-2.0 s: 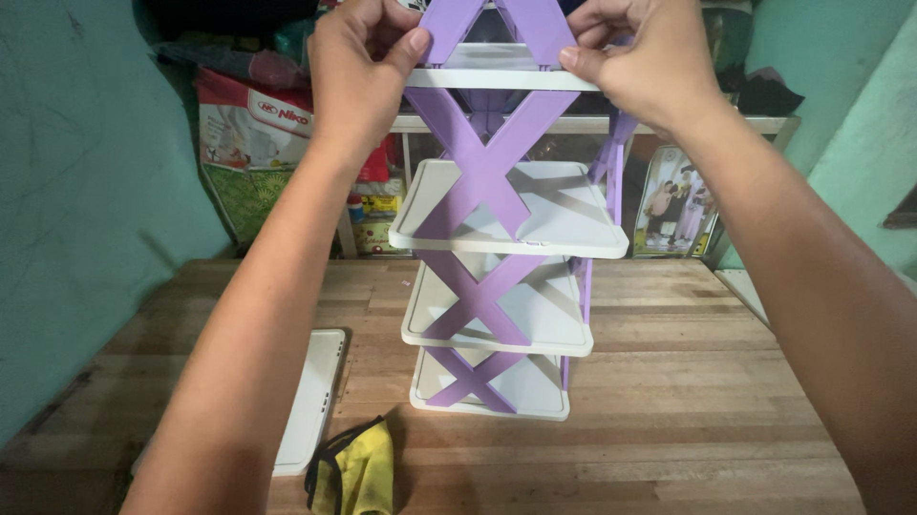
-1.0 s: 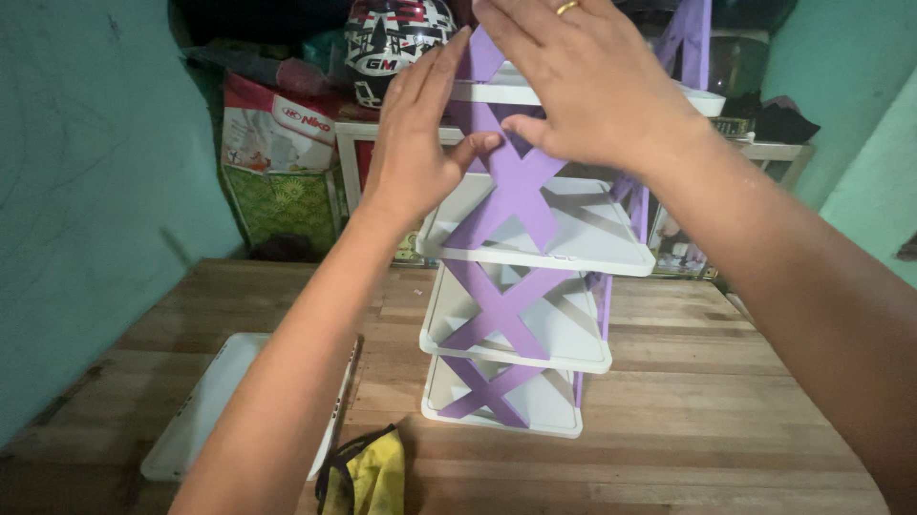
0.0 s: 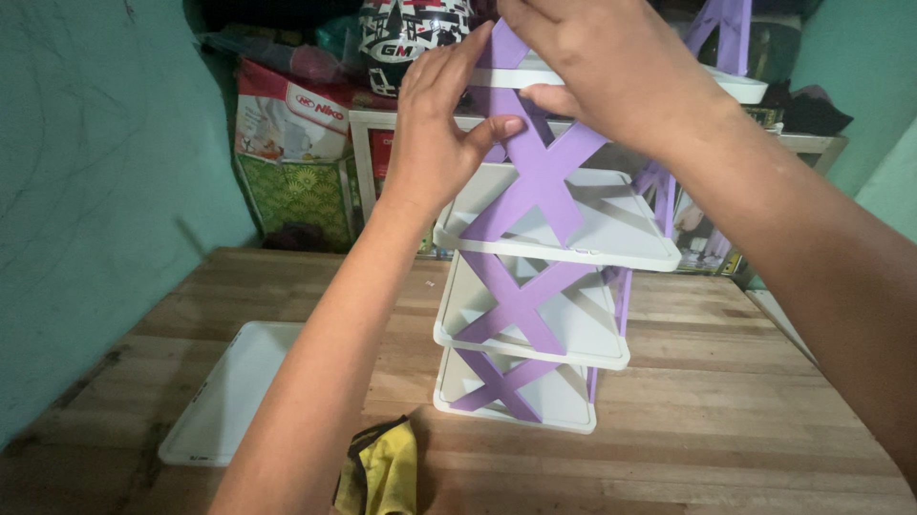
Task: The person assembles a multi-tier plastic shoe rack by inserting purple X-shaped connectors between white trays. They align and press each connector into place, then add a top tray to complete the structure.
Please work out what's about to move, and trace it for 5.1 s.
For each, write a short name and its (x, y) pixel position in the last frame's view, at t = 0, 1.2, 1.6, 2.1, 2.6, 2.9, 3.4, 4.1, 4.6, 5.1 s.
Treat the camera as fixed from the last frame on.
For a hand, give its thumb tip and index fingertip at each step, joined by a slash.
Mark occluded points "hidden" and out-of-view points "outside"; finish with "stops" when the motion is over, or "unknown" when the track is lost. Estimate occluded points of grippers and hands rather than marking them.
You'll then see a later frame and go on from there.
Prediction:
white square plastic tray: (244, 391) (244, 391) (244, 391) (244, 391) (244, 391) (244, 391) (244, 391) (244, 391) (254, 386) (295, 379)
purple X-shaped connector: (509, 34) (530, 25) (551, 12) (539, 15) (526, 19) (527, 25) hidden hidden hidden hidden
left hand: (526, 134)/(486, 24) (622, 142)/(643, 2) (619, 140)/outside (616, 135)/(644, 7) (608, 134)/(648, 4) (591, 145)/(642, 40) (427, 304)/(416, 254) (195, 421)/(143, 428) (193, 421)/(173, 423) (239, 423)/(240, 410)
right hand: (531, 101)/(512, 15) (629, 123)/(654, 6) (633, 129)/(654, 39) (629, 118)/(653, 78) (626, 114)/(651, 69) (621, 131)/(649, 55) (511, 302)/(499, 287) (336, 437)/(344, 414) (325, 446)/(346, 409) (363, 409)/(372, 397)

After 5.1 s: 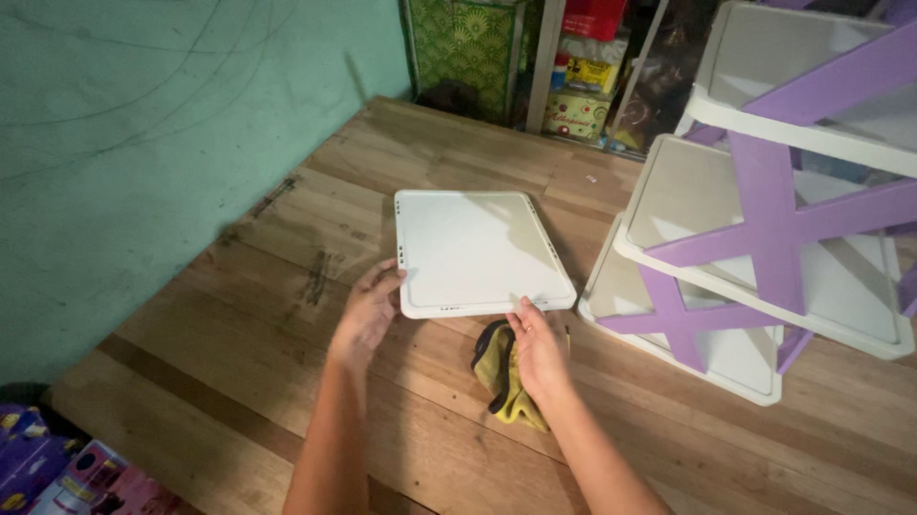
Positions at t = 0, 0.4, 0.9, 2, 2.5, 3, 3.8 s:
white square plastic tray: (477, 253) (500, 218) (428, 214) hidden hidden hidden hidden
left hand: (403, 274)/(403, 261) (441, 273)/(434, 255) (295, 255)/(304, 232) unknown
right hand: (524, 299)/(529, 287) (487, 303)/(488, 284) (518, 296)/(508, 255) unknown

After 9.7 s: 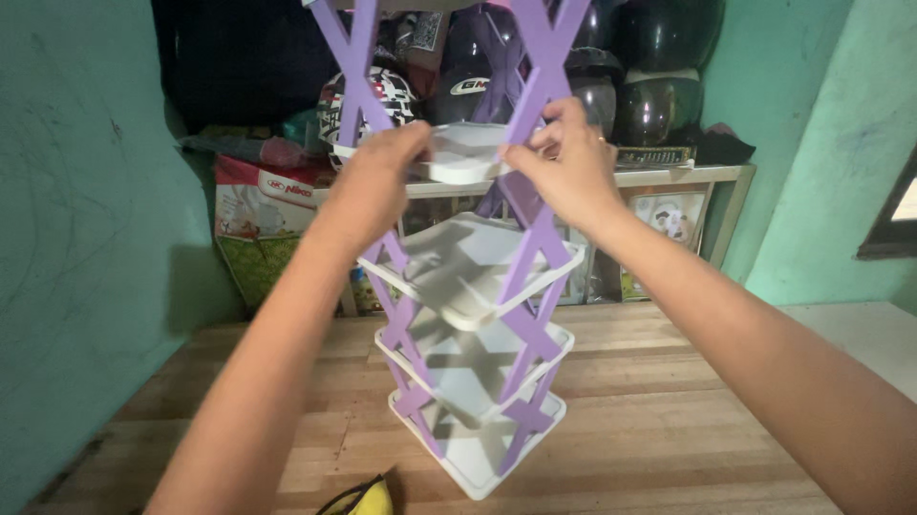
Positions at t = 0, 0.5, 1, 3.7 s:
purple X-shaped connector: (352, 69) (353, 77) (362, 80) (384, 121)
left hand: (396, 175)/(425, 152) (459, 140)/(452, 139) (481, 182)/(474, 121) (437, 22)/(415, 5)
right hand: (509, 154)/(544, 112) (558, 120)/(583, 80) (534, 132)/(539, 119) (536, 31)/(570, 16)

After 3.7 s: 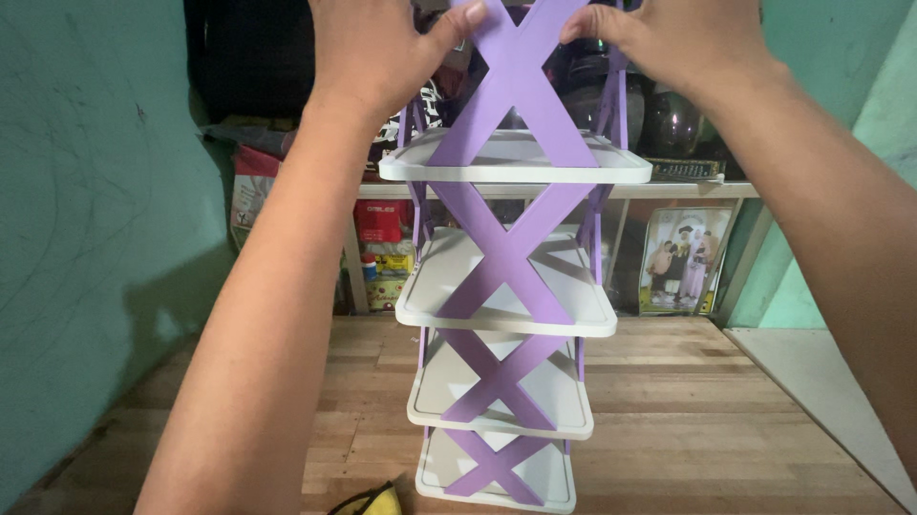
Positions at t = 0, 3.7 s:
left hand: (474, 17)/outside (483, 12)/(455, 28)

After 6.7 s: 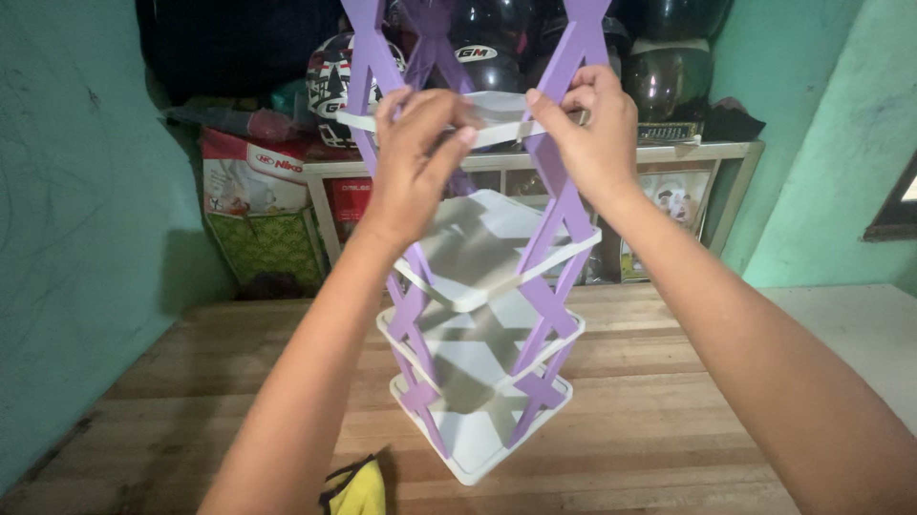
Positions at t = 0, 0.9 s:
left hand: (472, 136)/(473, 134) (376, 128)/(387, 127)
right hand: (535, 95)/(565, 87) (505, 114)/(514, 93)

